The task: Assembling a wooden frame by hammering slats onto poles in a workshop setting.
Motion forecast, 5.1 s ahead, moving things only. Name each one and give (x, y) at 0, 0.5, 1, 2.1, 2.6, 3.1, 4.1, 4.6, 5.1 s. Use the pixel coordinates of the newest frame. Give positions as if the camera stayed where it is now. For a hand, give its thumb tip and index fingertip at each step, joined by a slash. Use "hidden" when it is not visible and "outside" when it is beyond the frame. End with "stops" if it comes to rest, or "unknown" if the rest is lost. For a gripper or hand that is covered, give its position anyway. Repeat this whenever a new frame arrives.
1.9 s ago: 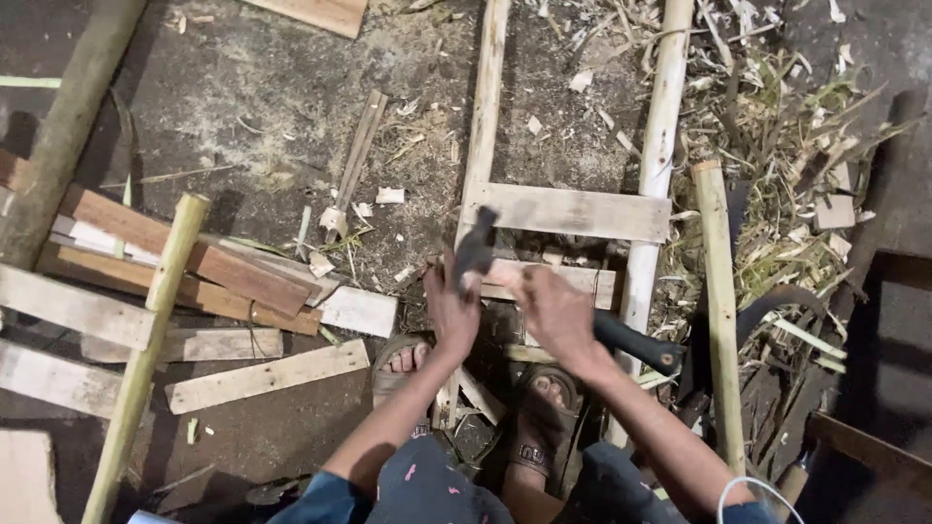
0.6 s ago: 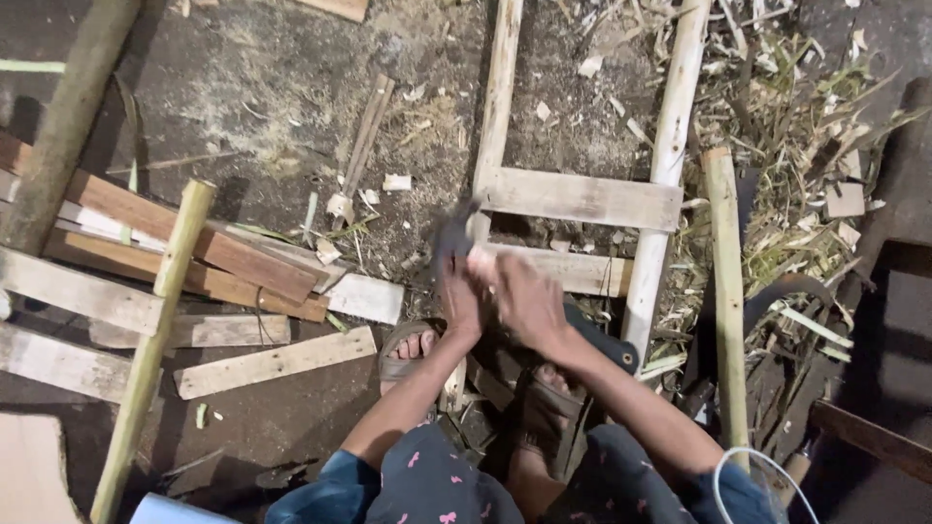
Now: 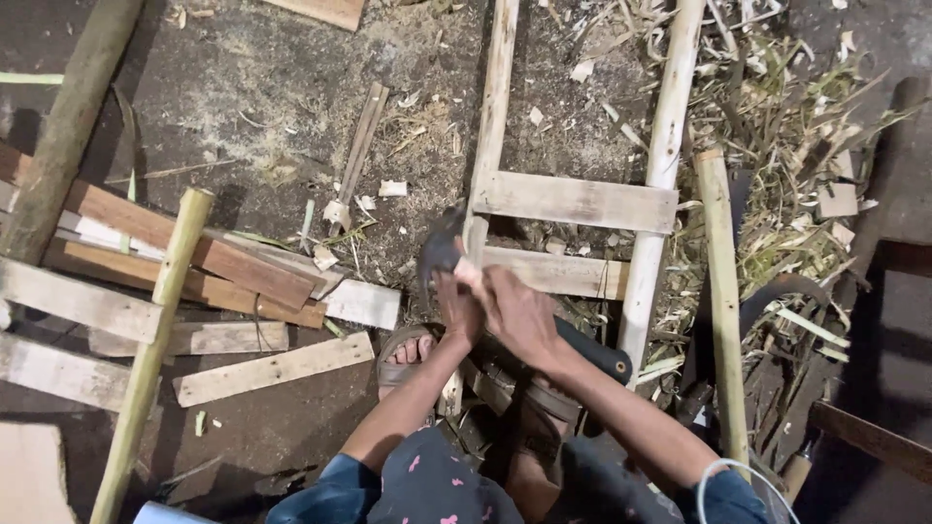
claw hammer with orange and black handle: (510, 303) (549, 251) (559, 228) (565, 250) (549, 229) (650, 257) (670, 339) stops
tall pale pole frame with slats: (577, 202) (581, 203) (584, 200) (585, 207) (582, 197) (576, 201) (599, 255) (672, 248) (682, 201)
left hand: (465, 261)/(447, 249) (481, 271)/(456, 237) (468, 252)/(467, 260) (477, 221)/(468, 185) (490, 267)/(450, 237) (485, 266)/(463, 248) (484, 341)/(441, 302) (497, 331)/(448, 279) (481, 209)/(439, 146)
right hand: (491, 284)/(493, 279) (540, 242)/(535, 249) (544, 223)/(549, 222) (557, 246)/(563, 237) (540, 228)/(535, 221) (637, 260)/(631, 253) (713, 323)/(736, 328) (743, 289)/(763, 250) (750, 255)/(781, 235)

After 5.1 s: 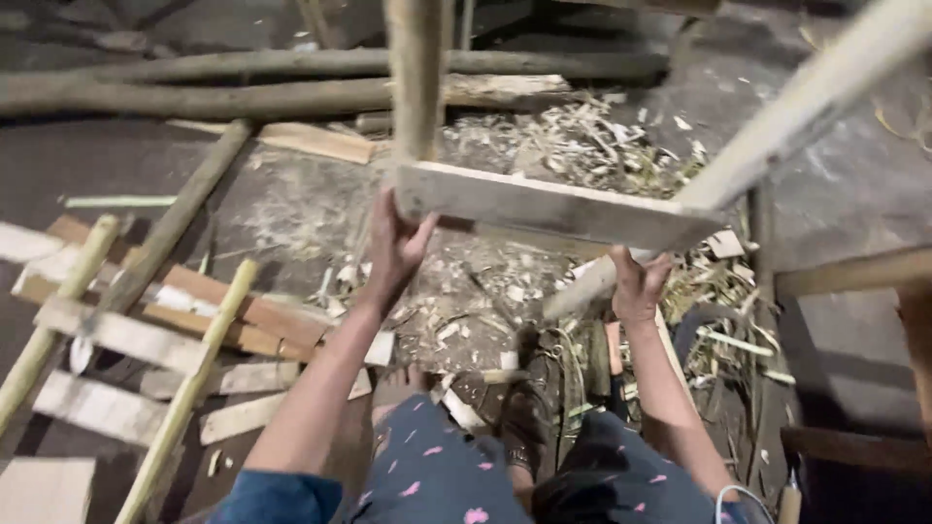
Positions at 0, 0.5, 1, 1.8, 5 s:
tall pale pole frame with slats: (553, 208) (503, 256) (503, 220) (524, 131) (487, 98)
short greenish pole frame with slats: (124, 336) (124, 336) (124, 336) (124, 336) (233, 295)
left hand: (432, 217)/(406, 183) (407, 213)/(364, 163) (513, 152)/(478, 63) (386, 85)/(405, 40) (143, 428)/(141, 418)
right hand: (616, 247)/(635, 235) (559, 281)/(549, 253) (533, 281)/(552, 259) (578, 247)/(579, 232) (626, 32)/(659, 24)

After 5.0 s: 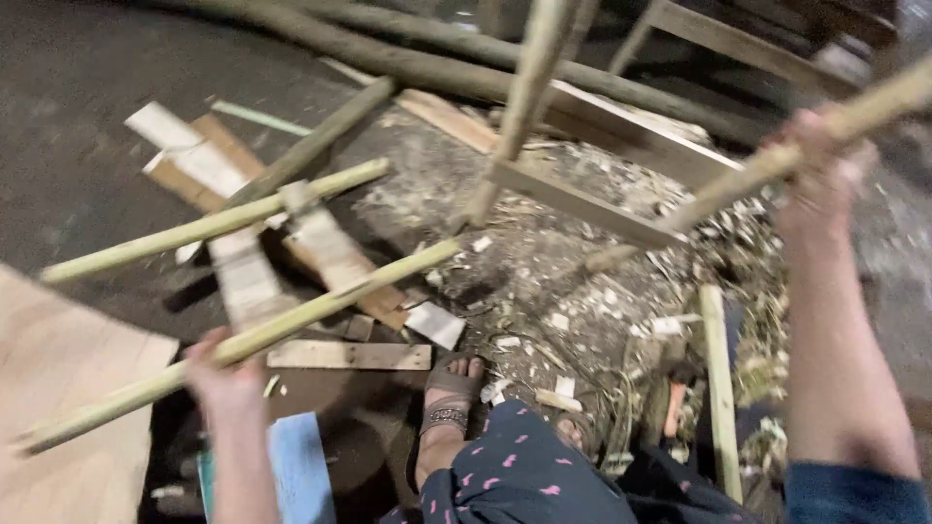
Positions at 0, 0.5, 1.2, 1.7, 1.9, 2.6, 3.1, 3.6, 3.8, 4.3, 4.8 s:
tall pale pole frame with slats: (633, 138) (636, 118) (742, 98) (720, 90) (705, 104) (697, 116) (690, 104) (704, 111) (725, 119) (710, 100) (727, 80)
short greenish pole frame with slats: (323, 245) (206, 236) (586, 236) (586, 206) (590, 255) (591, 270) (609, 274) (631, 250) (639, 219) (556, 245) (553, 308)
left hand: (225, 341)/(225, 332) (163, 313)/(172, 309) (537, 206)/(533, 192) (520, 160)/(514, 167) (526, 186)/(520, 194) (548, 205)/(536, 199) (796, 444)/(796, 314) (897, 338)/(903, 255) (903, 220)/(860, 141) (681, 277)/(647, 242) (407, 272)/(382, 285)
right hand: (810, 119)/(844, 120) (784, 97)/(812, 99) (863, 118)/(868, 119) (853, 100)/(854, 107) (849, 94)/(851, 98) (823, 123)/(830, 126) (821, 115)/(810, 127) (822, 113)/(828, 117) (817, 115)/(825, 117) (867, 122)/(838, 123) (868, 99)/(850, 97)

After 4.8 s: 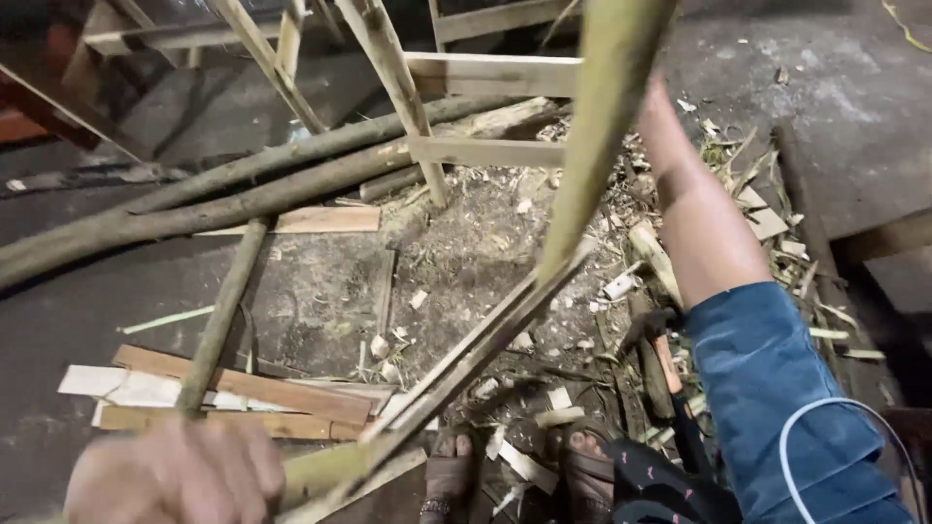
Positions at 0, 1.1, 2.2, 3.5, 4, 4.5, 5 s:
tall pale pole frame with slats: (495, 76) (495, 83) (496, 83) (497, 78) (504, 80) (499, 83) (514, 75)
short greenish pole frame with slats: (473, 357) (502, 287) (527, 300) (536, 312) (426, 308) (526, 304) (498, 323)
left hand: outside (359, 242)/(352, 248) (414, 291)/(408, 286) (416, 314)/(406, 299) (335, 255)/(301, 198) (317, 275)/(306, 241) (423, 285)/(418, 281)
right hand: (612, 27)/(603, 29) (589, 37)/(599, 33) (586, 69)/(608, 37) (583, 78)/(639, 35) (579, 80)/(627, 33) (585, 85)/(639, 46) (606, 81)/(627, 61)

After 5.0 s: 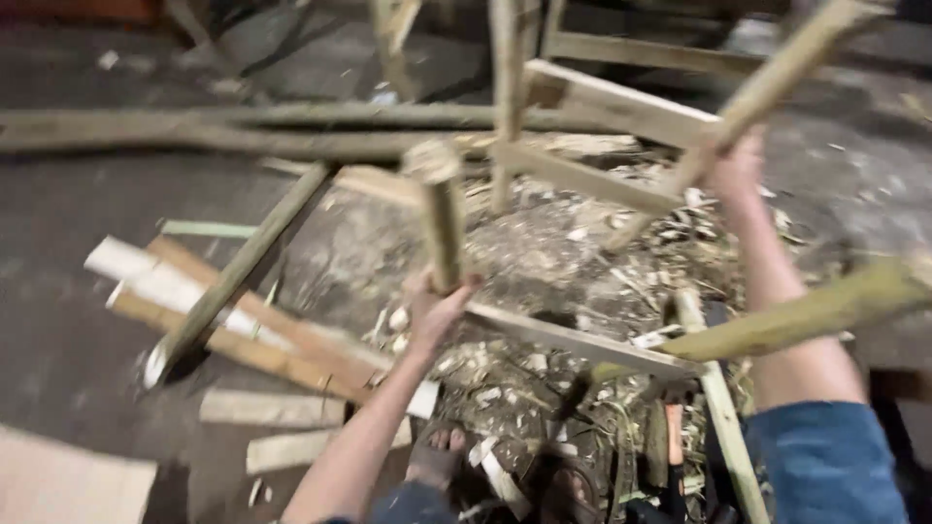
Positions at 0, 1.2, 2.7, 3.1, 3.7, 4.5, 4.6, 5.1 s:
tall pale pole frame with slats: (619, 106) (657, 98) (616, 115) (637, 120) (658, 153) (606, 162) (603, 160) (593, 170)
short greenish pole frame with slats: (575, 341) (235, 318) (232, 330) stops
left hand: (478, 278)/(473, 273) (180, 378)/(202, 390) (414, 166)/(390, 138) (553, 6)/outside (547, 26)/(533, 3) (508, 53)/outside (508, 52)/outside (512, 62)/(480, 12)
right hand: (709, 141)/(736, 129) (736, 135)/(740, 135) (698, 144)/(758, 111) (718, 156)/(766, 126) (799, 105)/(809, 90) (757, 84)/(775, 81) (758, 79)/(776, 76) (746, 94)/(779, 70)

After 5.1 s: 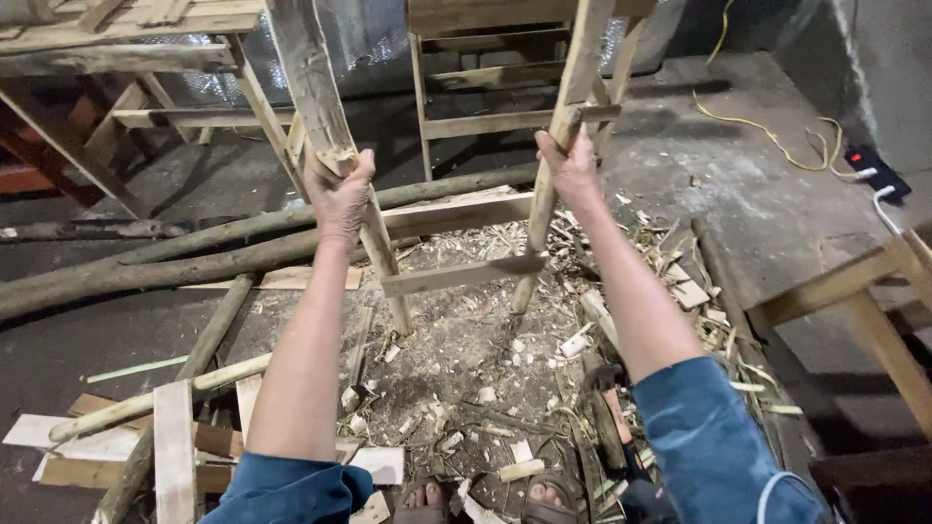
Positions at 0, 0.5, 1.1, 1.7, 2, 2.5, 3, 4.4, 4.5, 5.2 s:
tall pale pole frame with slats: (456, 215) (458, 214) (455, 217) (460, 213) (454, 218) (460, 221) (460, 221) (460, 236) (463, 236) (463, 221)
left hand: (368, 156)/(334, 128) (369, 165)/(343, 154) (372, 171)/(349, 151) (372, 170)/(352, 160) (365, 171)/(340, 157) (361, 179)/(336, 167) (355, 180)/(329, 161) (297, 14)/outside (312, 13)/outside (346, 134)/(351, 127)
right hand: (539, 140)/(556, 120) (410, 151)/(375, 125) (378, 75)/outside (630, 39)/(648, 23) (572, 104)/(567, 92) (573, 113)/(567, 99) (572, 113)/(563, 104) (644, 47)/(626, 50) (643, 54)/(626, 68) (595, 104)/(580, 104)

